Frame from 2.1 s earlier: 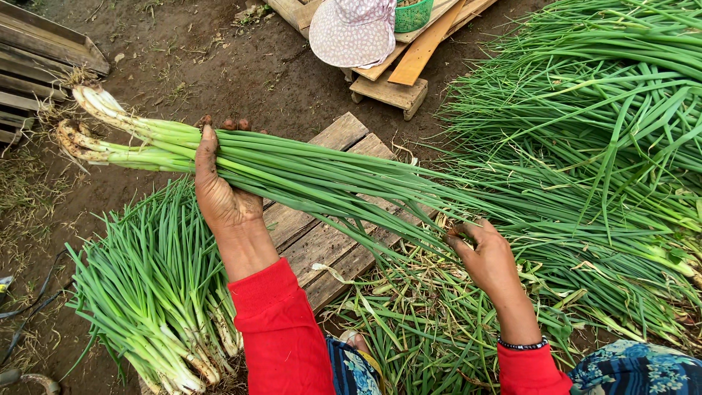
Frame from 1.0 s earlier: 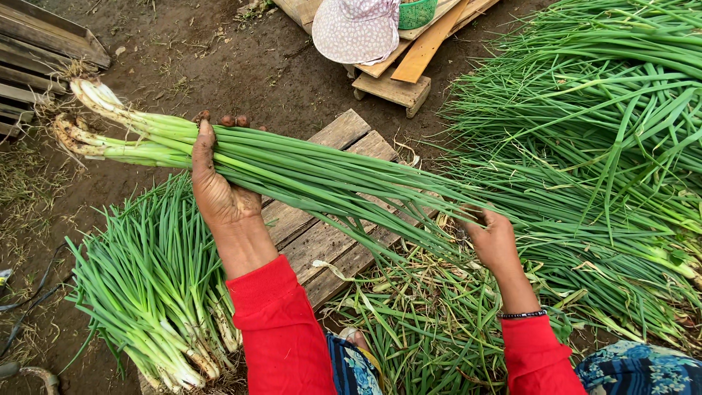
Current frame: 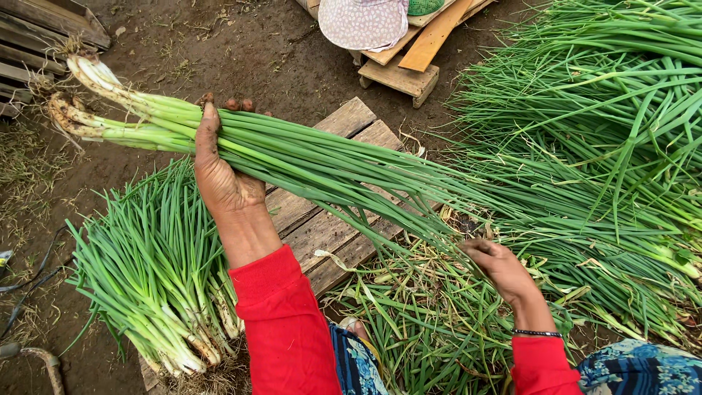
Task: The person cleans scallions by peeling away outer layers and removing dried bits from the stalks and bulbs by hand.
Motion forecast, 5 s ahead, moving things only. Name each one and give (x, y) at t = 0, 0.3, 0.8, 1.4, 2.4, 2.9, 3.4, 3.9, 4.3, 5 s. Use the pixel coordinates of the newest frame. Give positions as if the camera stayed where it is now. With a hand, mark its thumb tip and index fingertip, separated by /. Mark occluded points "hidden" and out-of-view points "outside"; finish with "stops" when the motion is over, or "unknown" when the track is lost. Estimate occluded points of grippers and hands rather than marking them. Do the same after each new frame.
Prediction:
long scallion bunch with white bulbs: (258, 147) (257, 145) (186, 127) (154, 185) (260, 230) stops
scallion bunch with muddy roots: hidden hidden hidden hidden (624, 300) (624, 300) (624, 300) (644, 306) outside (511, 220)
left hand: (214, 112)/(214, 97) (220, 108)/(217, 96) (209, 103)/(188, 89) (180, 197)/(193, 177) (307, 261)/(309, 251) (549, 266)/(551, 232) (495, 275)/(486, 237) (485, 263)/(478, 234) outside (500, 129)/(474, 133)
right hand: (468, 253)/(463, 244) (469, 272)/(463, 264) (430, 294)/(440, 279) (433, 308)/(435, 286) outside (669, 332)/(691, 322) (650, 349)/(690, 330) outside outside (528, 160)/(537, 143)

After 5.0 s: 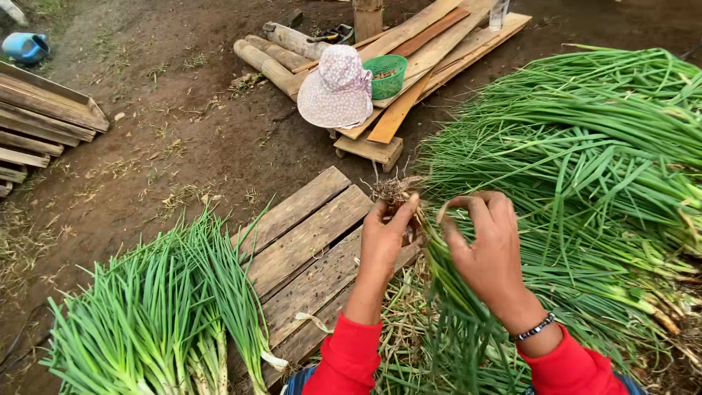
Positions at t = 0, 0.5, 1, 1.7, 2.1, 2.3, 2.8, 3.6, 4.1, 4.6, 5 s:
scallion bunch with muddy roots: (444, 269) (422, 264) (419, 266) (405, 277) (401, 272) (408, 270) (391, 270) (392, 266) (400, 271) (401, 267) (406, 267)
left hand: (421, 196)/(409, 198) (412, 190)/(400, 203) (417, 192)/(411, 213) (428, 189)/(422, 212) (408, 189)/(412, 202) (418, 189)/(411, 194) (393, 196)/(380, 200) (380, 185)/(349, 185) (400, 190)/(372, 188) (389, 196)/(389, 206) (357, 191)/(365, 200)
right hand: (449, 219)/(452, 205) (420, 229)/(421, 222) (415, 229)/(421, 222) (451, 210)/(444, 202) (450, 208)/(459, 212) (437, 212)/(438, 209) (483, 190)/(479, 198) (397, 268)/(399, 259) (415, 228)/(434, 198) (464, 205)/(454, 212) (435, 223)/(432, 214)

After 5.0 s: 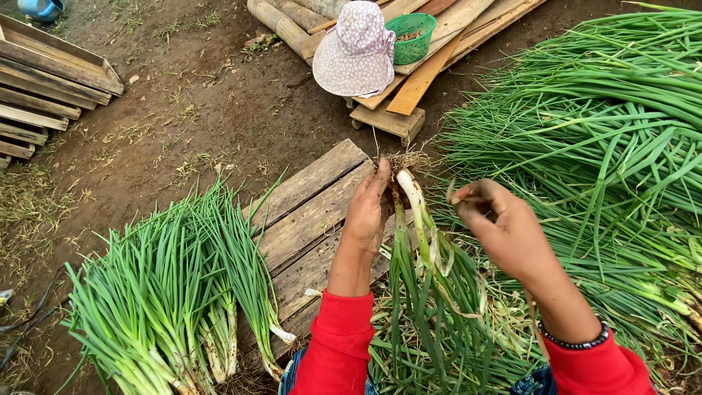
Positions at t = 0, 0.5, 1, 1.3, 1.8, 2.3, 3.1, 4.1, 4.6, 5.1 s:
scallion bunch with muddy roots: (422, 252) (422, 245) (430, 251) (433, 256) (412, 243) (418, 243) (411, 243) (424, 258) (420, 256) (412, 254)
left hand: (372, 170)/(380, 179) (414, 189)/(407, 172) (431, 180)/(422, 175) (437, 177)/(419, 174) (393, 162)/(353, 169) (390, 172)/(378, 192) (389, 167)/(350, 170) (421, 170)/(417, 188) (422, 174)/(420, 190) (422, 211)/(414, 187)
right hand: (458, 209)/(455, 199) (449, 209)/(450, 189) (431, 213)/(432, 207) (428, 221)/(434, 203) (405, 253)/(411, 243) (430, 232)/(431, 221) (412, 245)/(418, 228) (433, 206)/(432, 203) (430, 204)/(435, 186) (471, 187)/(465, 188)

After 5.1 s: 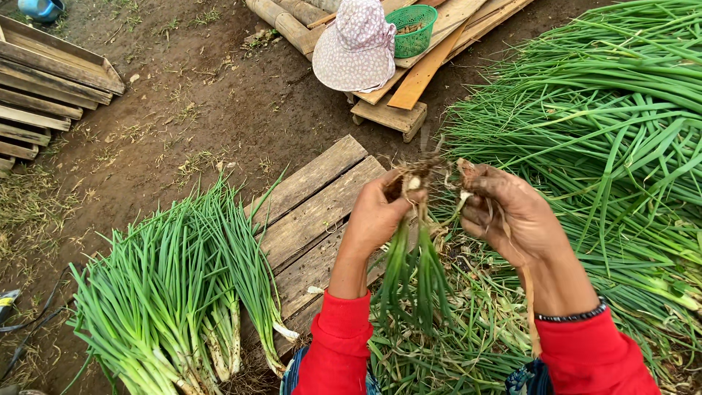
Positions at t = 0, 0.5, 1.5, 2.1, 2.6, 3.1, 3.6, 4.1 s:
scallion bunch with muddy roots: (415, 252) (408, 251) (419, 234) (414, 238) (432, 245) (425, 247) (419, 246) (424, 231)
left hand: (425, 209)/(417, 185) (416, 174)/(392, 166) (435, 180)/(407, 157) (432, 187)/(419, 162) (419, 167)/(426, 155) (416, 164)/(405, 159) (403, 174)/(402, 176) (430, 204)/(426, 160)
right hand: (475, 184)/(469, 185) (433, 204)/(434, 201) (427, 209)/(438, 202) (420, 200)/(437, 196) (422, 205)/(427, 201) (426, 208)/(429, 185) (433, 186)/(425, 187) (455, 180)/(461, 180)

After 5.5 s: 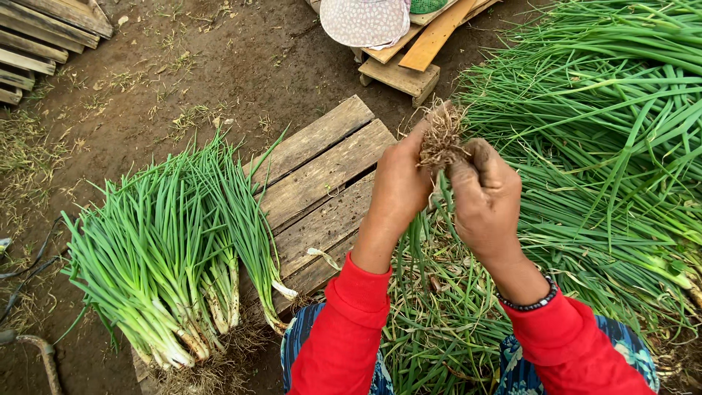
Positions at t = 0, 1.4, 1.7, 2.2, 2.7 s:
scallion bunch with muddy roots: (434, 197) (383, 180) (376, 175) (400, 159) (377, 120)
left hand: (434, 161)/(442, 129) (326, 102)/(343, 80) (316, 96)/(337, 84) (403, 137)/(392, 99) (380, 106)/(385, 82)
right hand: (462, 161)/(451, 171) (400, 219)/(397, 210) (400, 249)/(414, 267) (370, 85)/(421, 122) outside/(432, 5)

